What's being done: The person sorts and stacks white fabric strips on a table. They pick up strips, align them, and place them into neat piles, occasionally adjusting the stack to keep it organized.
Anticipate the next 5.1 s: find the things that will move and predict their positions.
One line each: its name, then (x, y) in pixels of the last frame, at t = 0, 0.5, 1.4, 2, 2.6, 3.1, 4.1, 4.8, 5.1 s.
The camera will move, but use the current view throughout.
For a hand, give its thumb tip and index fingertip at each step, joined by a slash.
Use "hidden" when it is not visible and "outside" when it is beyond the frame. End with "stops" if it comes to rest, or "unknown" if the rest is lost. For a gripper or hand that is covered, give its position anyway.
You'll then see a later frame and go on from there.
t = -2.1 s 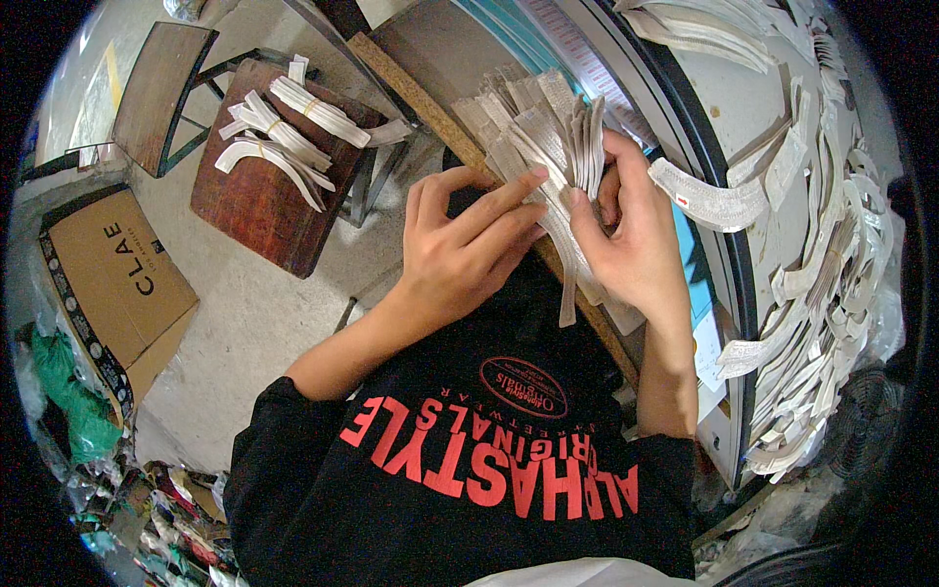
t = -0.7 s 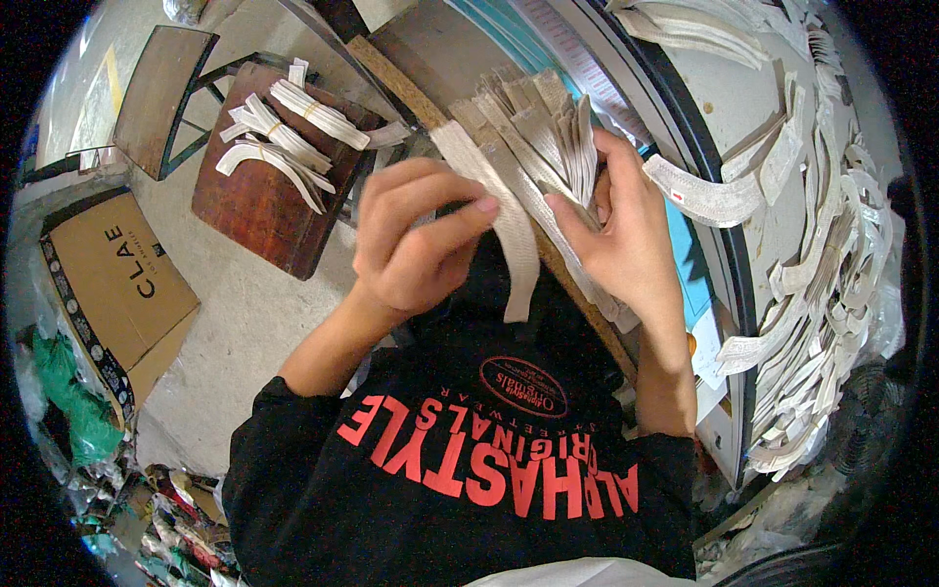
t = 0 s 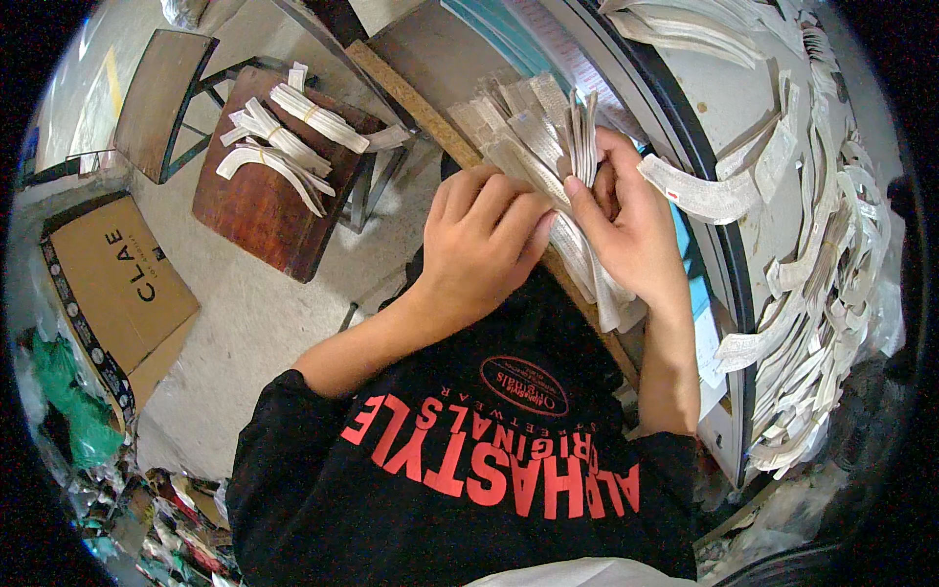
left hand: (547, 223)/(537, 204) (543, 238)/(551, 209) (517, 213)/(548, 167) (507, 217)/(556, 163) (502, 212)/(536, 159) (480, 214)/(520, 172) (486, 203)/(527, 149) (472, 203)/(509, 140) (475, 195)/(512, 120)
right hand: (568, 189)/(580, 133) (568, 187)/(580, 134) (561, 181)/(576, 135) (575, 170)/(584, 145) stops

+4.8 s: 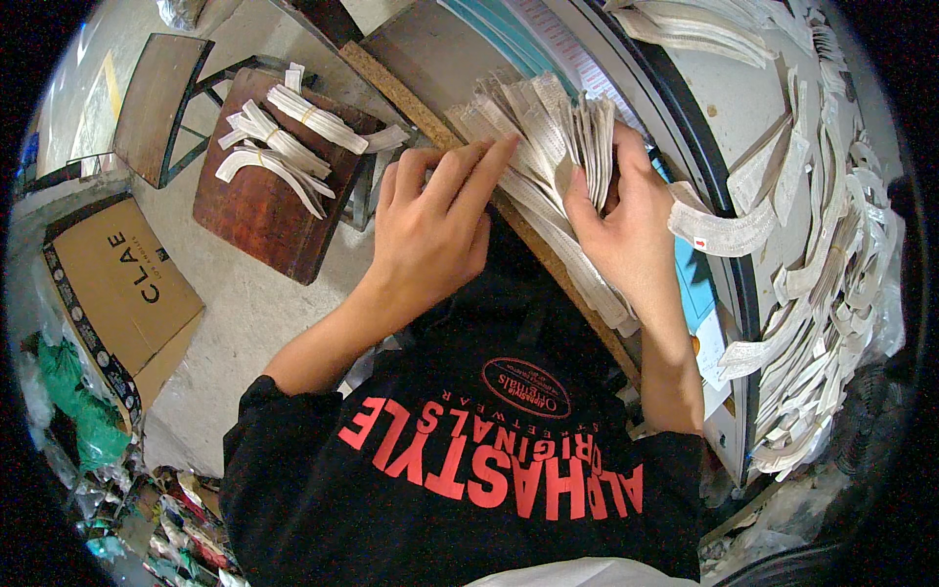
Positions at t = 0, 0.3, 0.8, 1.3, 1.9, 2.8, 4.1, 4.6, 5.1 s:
left hand: (473, 206)/(509, 142) (475, 198)/(512, 121) (471, 196)/(525, 118) (466, 194)/(510, 128) (457, 208)/(498, 148) (474, 214)/(536, 157) (480, 122)/(485, 101) (447, 134)/(470, 126) (446, 147)/(472, 133)

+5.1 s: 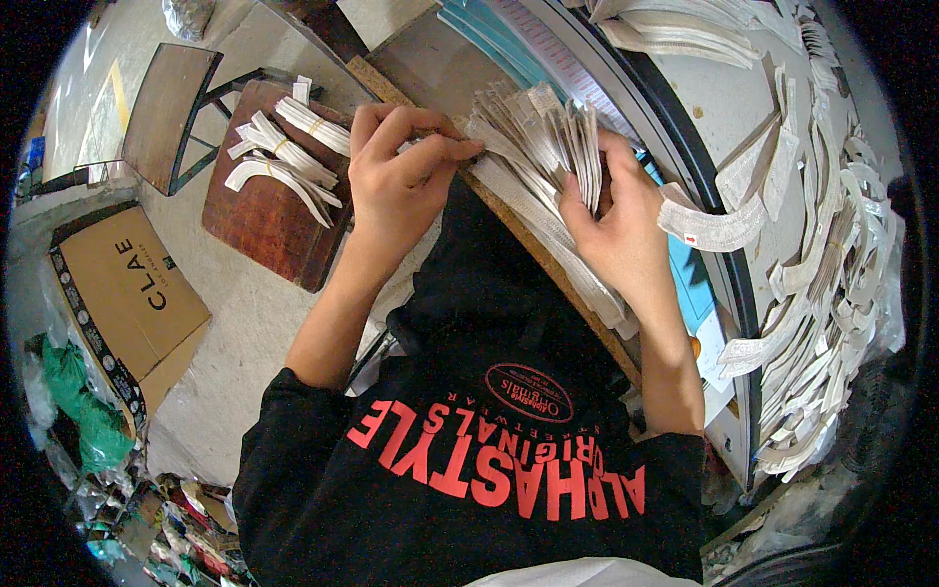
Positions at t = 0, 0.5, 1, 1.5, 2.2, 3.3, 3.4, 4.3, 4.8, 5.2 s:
left hand: (448, 157)/(473, 143) (461, 142)/(478, 131) (466, 137)/(478, 127) (464, 164)/(466, 142) (476, 178)/(493, 144) (481, 175)/(521, 116) (479, 176)/(524, 121) (482, 177)/(514, 118) stops
right hand: (566, 182)/(580, 135) (575, 177)/(581, 136) (558, 163)/(576, 133) (551, 164)/(577, 137) (540, 171)/(575, 132) (555, 157)/(576, 136) (554, 158)/(577, 135) (553, 157)/(576, 135) (563, 158)/(576, 125) (555, 155)/(573, 109)

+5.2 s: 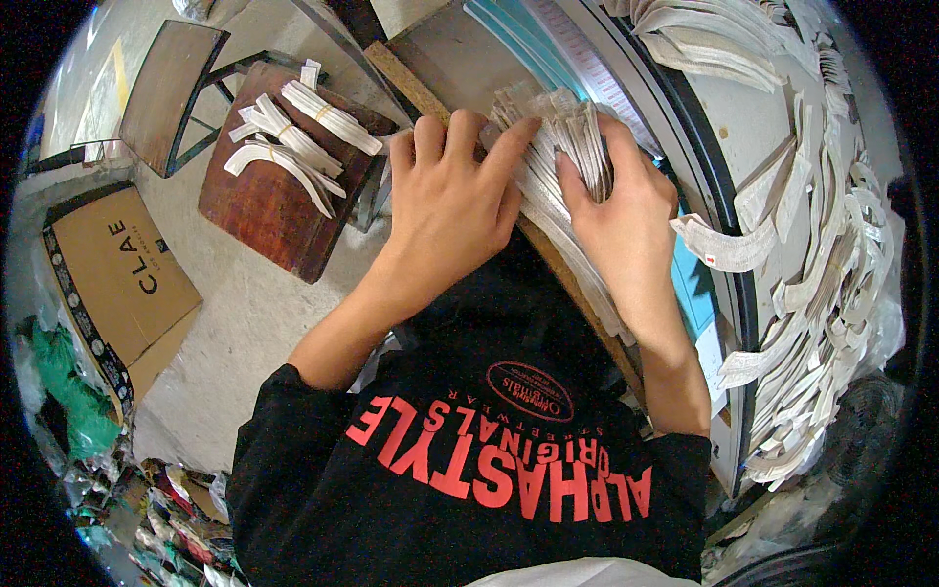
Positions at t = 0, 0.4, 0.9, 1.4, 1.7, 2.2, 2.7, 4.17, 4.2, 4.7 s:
bundle of white fabric strips: (566, 170) (570, 171) (572, 170) (576, 167) (579, 167) (580, 168) (583, 158) (582, 161) (581, 161) (625, 195)
left hand: (502, 176)/(534, 118) (503, 178)/(533, 122) (505, 176)/(539, 117) (507, 179)/(555, 126) (507, 183)/(544, 128) (504, 179)/(550, 117) (506, 177)/(564, 116) (548, 141)/(533, 121) (546, 142)/(533, 123) (555, 158)/(547, 107)
right hand: (572, 159)/(593, 114) (572, 157)/(593, 117) (566, 152)/(592, 117) (579, 150)/(593, 122) (583, 150)/(597, 122) (586, 148)/(599, 122) (576, 143)/(594, 118) (573, 162)/(595, 128) (572, 164)/(594, 130) (600, 196)/(626, 153)

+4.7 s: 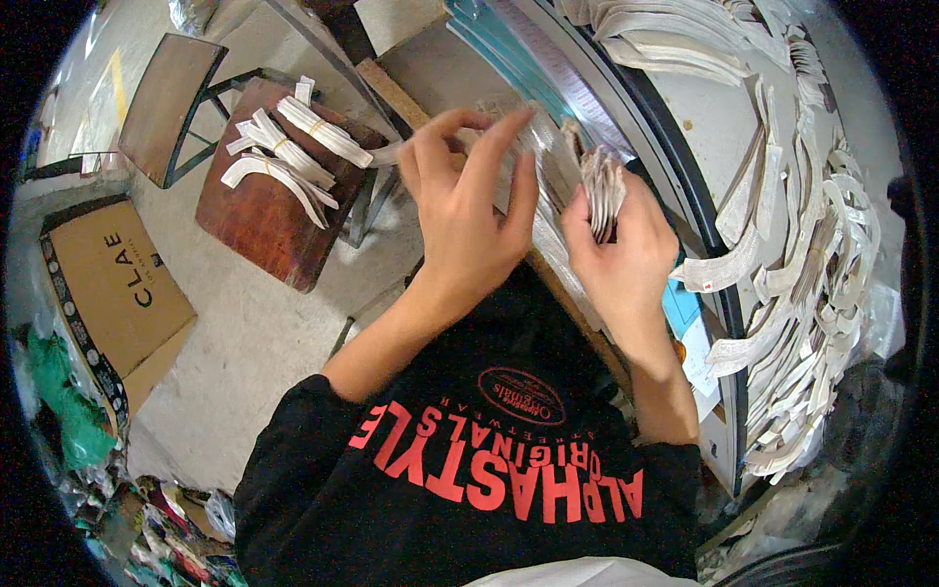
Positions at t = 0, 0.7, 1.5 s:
bundle of white fabric strips: (600, 194) (575, 191) (588, 190)
left hand: (533, 161)/(523, 114) (537, 173)/(545, 144) (533, 165)/(538, 143)
right hand: (577, 196)/(599, 154) (564, 212)/(587, 172) (580, 201)/(590, 182)

